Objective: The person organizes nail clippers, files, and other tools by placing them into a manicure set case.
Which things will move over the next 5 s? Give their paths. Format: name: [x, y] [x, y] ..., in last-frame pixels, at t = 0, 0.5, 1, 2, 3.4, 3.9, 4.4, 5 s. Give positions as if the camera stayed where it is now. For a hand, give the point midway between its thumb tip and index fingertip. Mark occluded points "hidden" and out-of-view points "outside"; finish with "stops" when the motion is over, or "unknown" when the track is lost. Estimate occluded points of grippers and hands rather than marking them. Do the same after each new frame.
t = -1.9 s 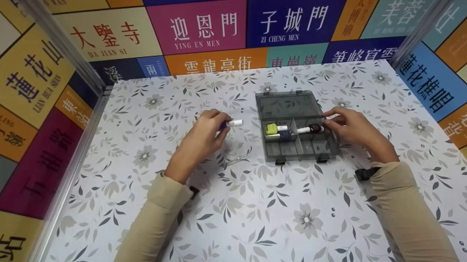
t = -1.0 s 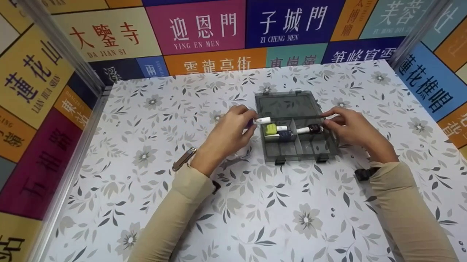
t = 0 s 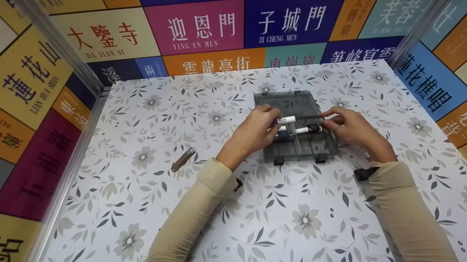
purple nail polish bottle with white cap: [283, 120] [293, 120] [301, 124] [316, 127] [313, 134] [309, 133] stops
left hand: [284, 120] [295, 119] [303, 122] [317, 125] [311, 123] [303, 127] [289, 134] [276, 136]

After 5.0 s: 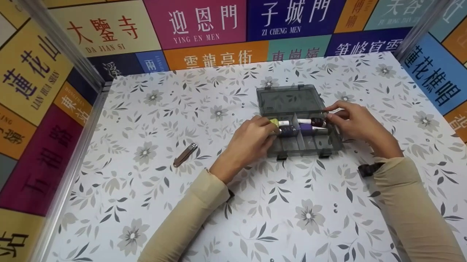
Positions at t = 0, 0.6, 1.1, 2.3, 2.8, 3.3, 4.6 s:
left hand: [279, 131] [266, 136] [254, 142] [245, 148] [245, 146] [251, 142] [280, 136]

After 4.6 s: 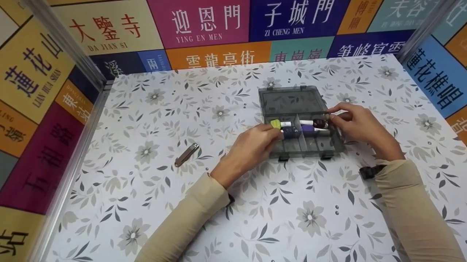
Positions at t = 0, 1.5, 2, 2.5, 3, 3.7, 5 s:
left hand: [282, 137] [248, 146] [236, 149] [236, 151] [245, 145] [275, 139] [283, 140]

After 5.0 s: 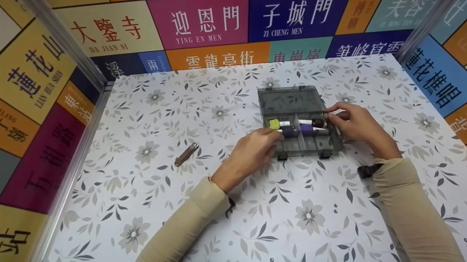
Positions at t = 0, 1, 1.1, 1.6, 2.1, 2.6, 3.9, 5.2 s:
left hand: [281, 140] [262, 145] [259, 145] [250, 148] [247, 150] [246, 150] [247, 152] [277, 139]

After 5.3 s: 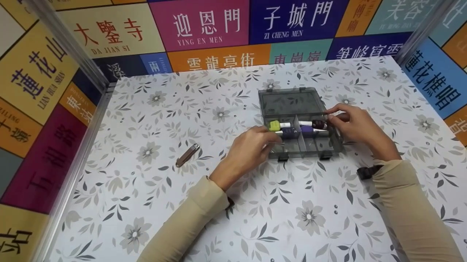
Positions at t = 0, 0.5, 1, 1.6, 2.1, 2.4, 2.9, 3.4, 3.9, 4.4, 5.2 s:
left hand: [279, 140] [287, 136] [291, 136] [278, 137] [280, 139] [273, 140] [246, 141] [221, 137] [210, 142] [203, 148] [217, 145]

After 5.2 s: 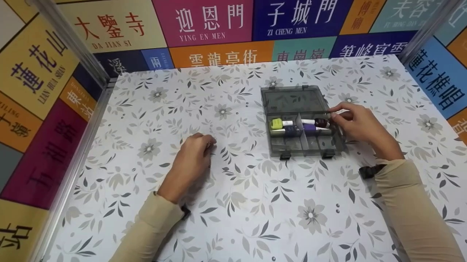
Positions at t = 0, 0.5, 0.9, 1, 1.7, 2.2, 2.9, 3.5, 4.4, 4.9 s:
metal nail clipper: hidden [232, 140] [248, 136] [251, 136] [280, 131] [295, 134] [304, 132] [318, 132] [331, 134] [329, 138]
left hand: [219, 143] [237, 137] [255, 130] [257, 130] [285, 129] [298, 132] [309, 130] [321, 130] [336, 134] [330, 133]

